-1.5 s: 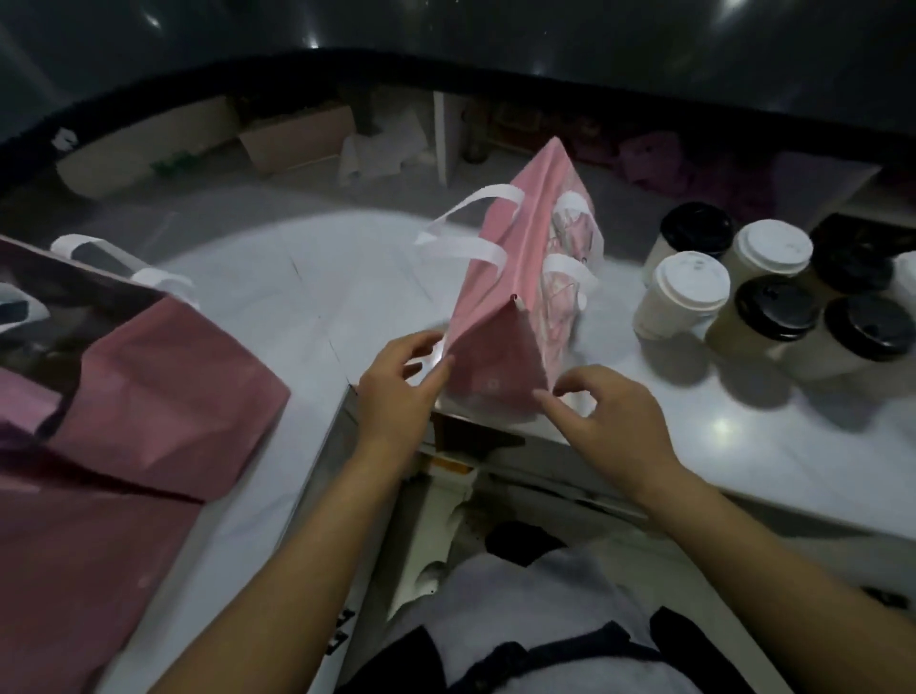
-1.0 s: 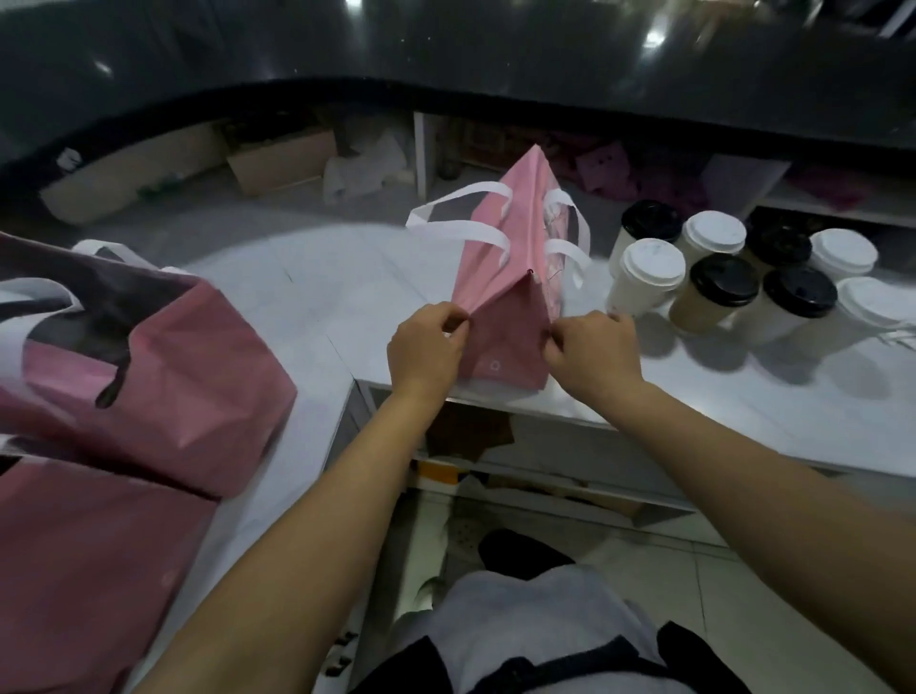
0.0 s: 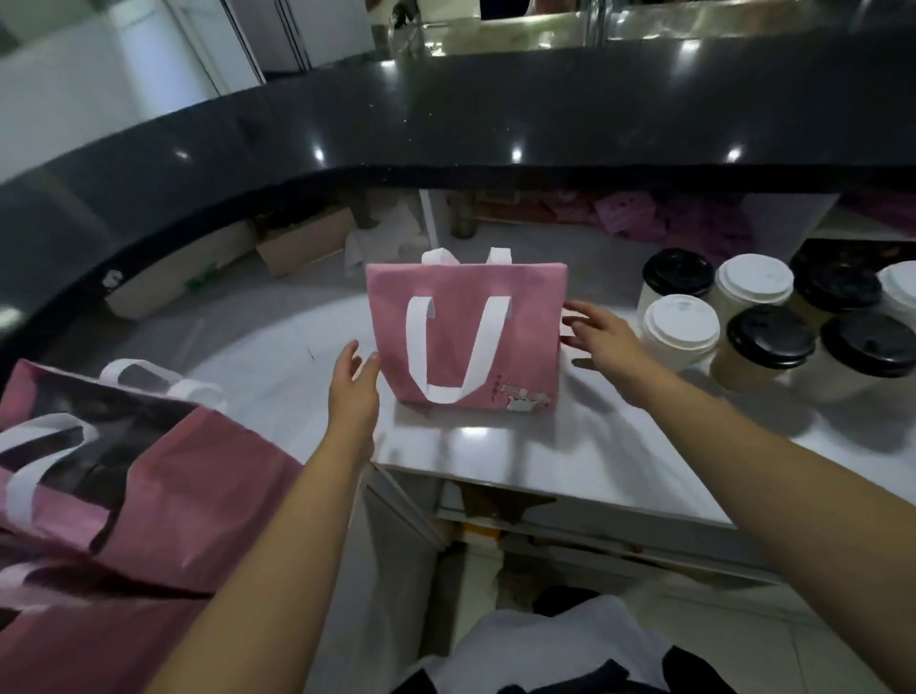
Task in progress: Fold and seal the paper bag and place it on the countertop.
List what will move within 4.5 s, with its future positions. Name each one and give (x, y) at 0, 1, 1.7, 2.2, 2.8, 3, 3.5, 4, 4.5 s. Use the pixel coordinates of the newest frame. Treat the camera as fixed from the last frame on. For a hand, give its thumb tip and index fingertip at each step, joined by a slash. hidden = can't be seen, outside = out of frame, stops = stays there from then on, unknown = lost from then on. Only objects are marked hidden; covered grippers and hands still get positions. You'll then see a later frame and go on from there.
pink gift bag with white handles and cat print: (467, 335) (471, 336) (487, 330) (483, 333) (487, 327) (493, 333) (500, 349) (502, 347) (503, 359)
left hand: (371, 355)/(358, 342) (391, 375)/(390, 370) (502, 459)/(491, 413) (412, 391)/(399, 380) (432, 391)/(433, 394) (448, 406)/(449, 410) (391, 356)/(390, 342) (403, 326)/(412, 320) (410, 338)/(414, 341)
right hand: (578, 327)/(561, 308) (569, 342)/(568, 348) (561, 392)/(572, 363) (525, 427)/(545, 435) (548, 391)/(557, 411) (570, 395)/(572, 413) (591, 406)/(592, 390) (533, 428)/(537, 425) (552, 437)/(554, 438)

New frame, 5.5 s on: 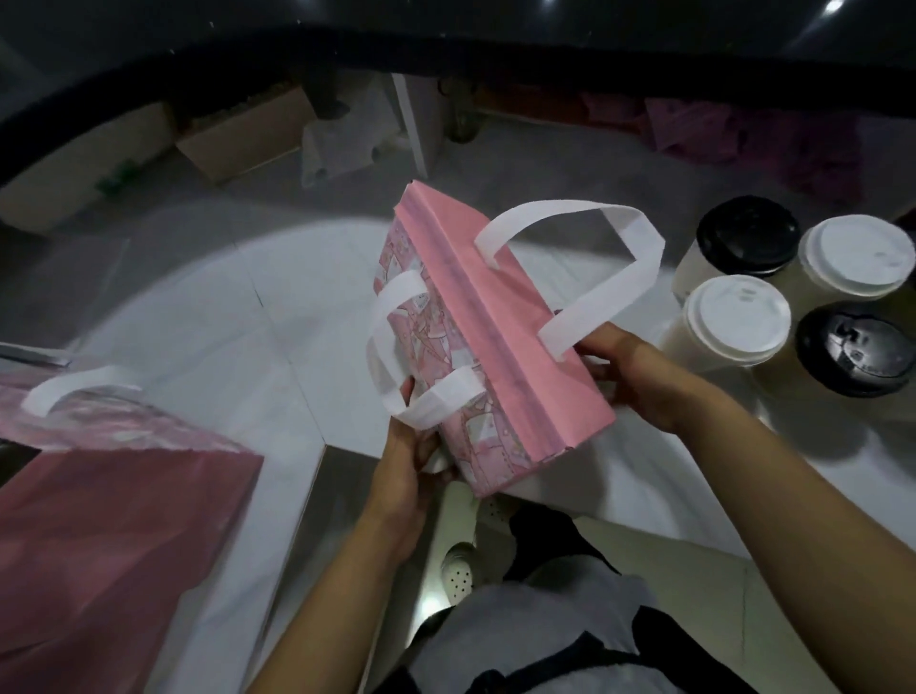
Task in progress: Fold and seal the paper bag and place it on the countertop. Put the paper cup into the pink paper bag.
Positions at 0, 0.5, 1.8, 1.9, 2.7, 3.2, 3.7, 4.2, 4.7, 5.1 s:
pink gift bag with white handles and cat print: (487, 341) (494, 396) outside outside outside outside outside hidden hidden hidden
pink gift bag with white handles and foil lining: (107, 515) (107, 515) (107, 515) (107, 515) (107, 515) (107, 515) (107, 515) (107, 515) (107, 515) (51, 504)
left hand: (413, 402)/(434, 386) (397, 447)/(449, 458) outside outside outside outside outside (807, 506)/(798, 380) outside outside
right hand: (559, 330)/(540, 328) (570, 398)/(548, 431) unknown

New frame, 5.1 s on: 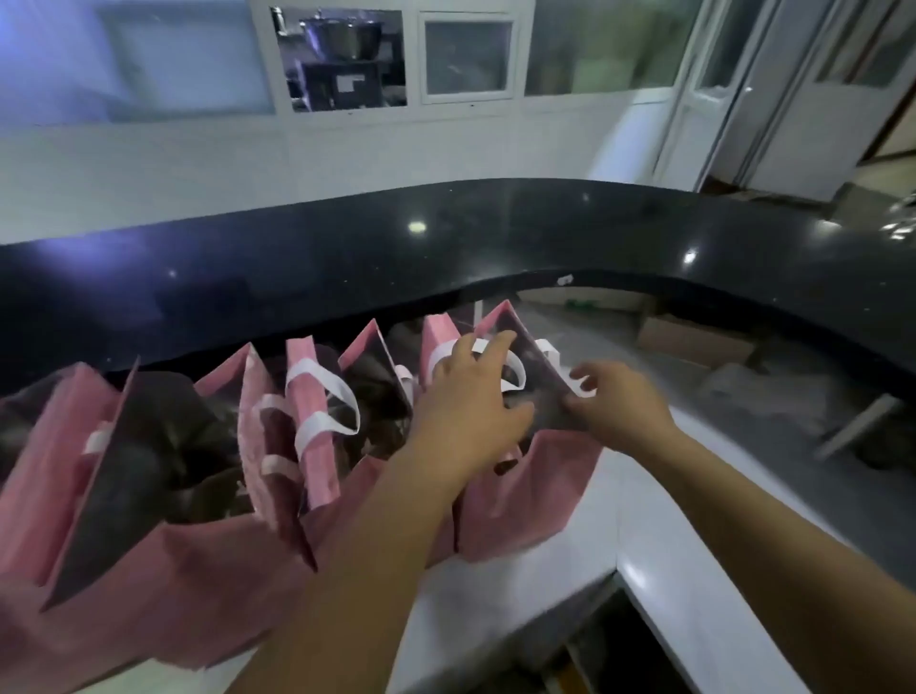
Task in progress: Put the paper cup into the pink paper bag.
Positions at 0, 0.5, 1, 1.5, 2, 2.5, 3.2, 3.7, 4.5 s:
pink gift bag with white handles and foil lining: (518, 444) (656, 481) outside outside outside outside outside outside outside
left hand: (521, 401)/(514, 325) (623, 438)/(636, 354) outside outside outside outside outside outside outside
right hand: (561, 396)/(567, 380) (763, 485)/(736, 489) outside outside outside outside outside outside outside

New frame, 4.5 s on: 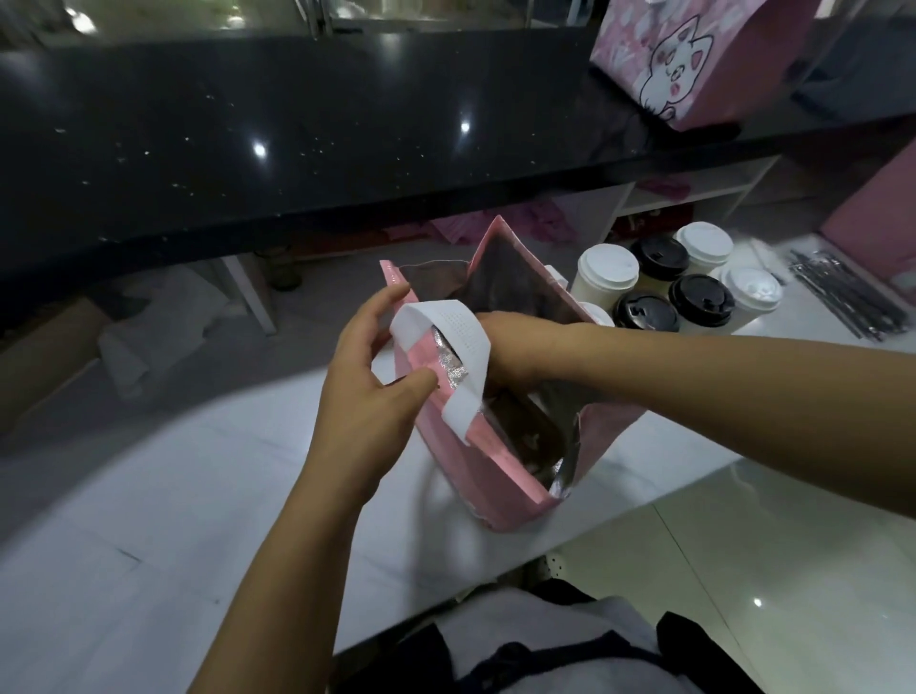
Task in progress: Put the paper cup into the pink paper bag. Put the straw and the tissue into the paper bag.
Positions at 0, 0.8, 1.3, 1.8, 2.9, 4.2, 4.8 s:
pink gift bag with white handles and foil lining: (508, 393) (546, 395) (611, 375) (619, 359) (531, 355) (518, 350) (856, 239)
white paper cup with white lid: (595, 315) (595, 315) (590, 333) (574, 340) (597, 396) (547, 438) hidden
left hand: (426, 376)/(410, 281) (457, 342)/(392, 278) (567, 373)/(457, 327) (607, 416)/(573, 346) (643, 456)/(509, 375) (656, 463)/(535, 360) (778, 400)/(734, 258)
right hand: (481, 384)/(463, 371) (613, 315)/(577, 265) (617, 356)/(583, 306) (592, 354)/(548, 307) (659, 429)/(541, 378) (579, 454)/(507, 434) (723, 333)/(710, 240)

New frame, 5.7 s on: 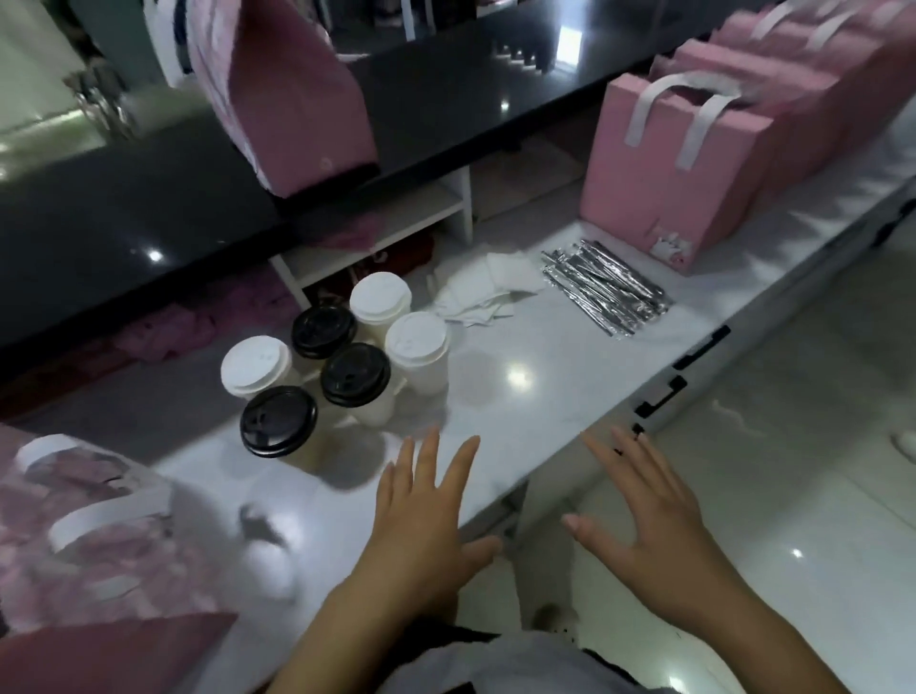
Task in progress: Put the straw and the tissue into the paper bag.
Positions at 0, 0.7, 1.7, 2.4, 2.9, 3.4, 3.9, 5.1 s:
white paper tissue: hidden hidden (565, 244) (623, 240) (628, 223) (633, 219) (631, 227) (646, 227)
white paper tissue: hidden hidden hidden (502, 277) (547, 233) (619, 215) (626, 225) (642, 225)
left hand: (498, 530)/(473, 427) (552, 299)/(517, 272) (553, 255)/(558, 244) (511, 270)/(503, 276) (544, 243)/(542, 233) (615, 231)/(604, 205) (632, 240)/(627, 232) (580, 299)/(568, 304)
right hand: (573, 519)/(580, 432) (679, 388)/(680, 342) (584, 257)/(559, 223) (626, 240)/(626, 227) (635, 219)/(632, 211) (635, 194)/(613, 211) (635, 219)/(616, 210) (660, 222)/(655, 214)

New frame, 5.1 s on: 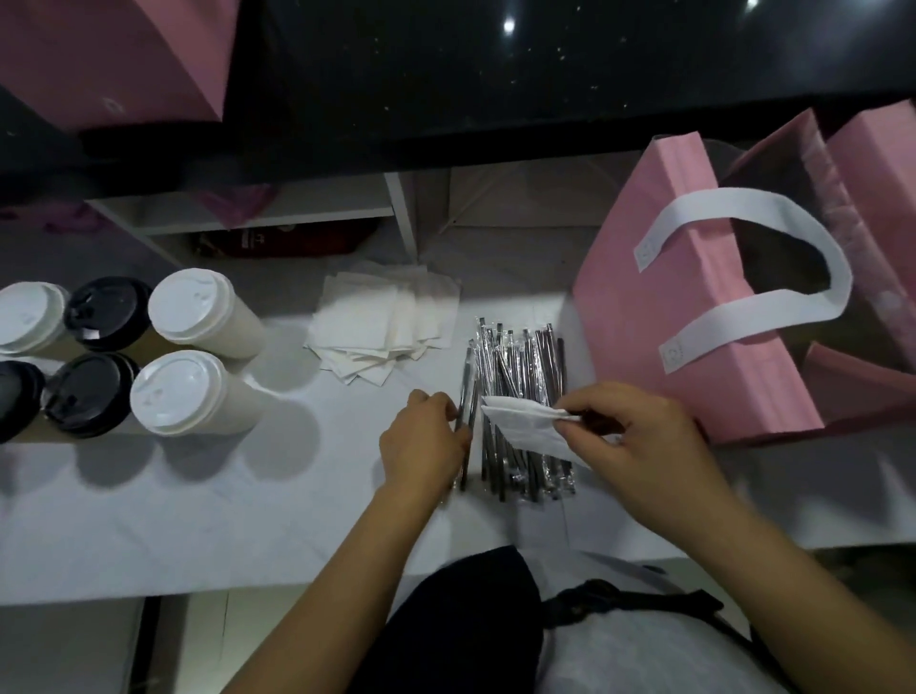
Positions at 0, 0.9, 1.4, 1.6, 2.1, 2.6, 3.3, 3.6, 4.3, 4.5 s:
white paper tissue: (527, 425) (507, 441) (523, 417) (529, 427) (528, 432) (502, 443) (482, 458) (431, 540) outside outside
white paper tissue: (524, 418) (503, 434) (516, 412) (523, 422) (522, 427) (496, 439) (478, 455) (428, 537) outside outside
pair of wrapped black straws: (465, 412) (432, 401) (504, 420) (505, 418) (512, 430) (509, 440) (487, 444) (447, 530) outside outside
left hand: (462, 417)/(452, 410) (429, 411)/(432, 404) (502, 431)/(499, 422) (492, 418)/(493, 402) (507, 424)/(488, 409) (507, 435)/(508, 396) (477, 477)/(476, 445) (432, 561)/(446, 513) outside outside
right hand: (558, 427)/(548, 418) (525, 422)/(522, 413) (521, 404)/(518, 380) (526, 404)/(524, 379) (520, 419)/(516, 392) (517, 426)/(507, 396) (514, 449)/(493, 447) (497, 534)/(449, 536) outside outside

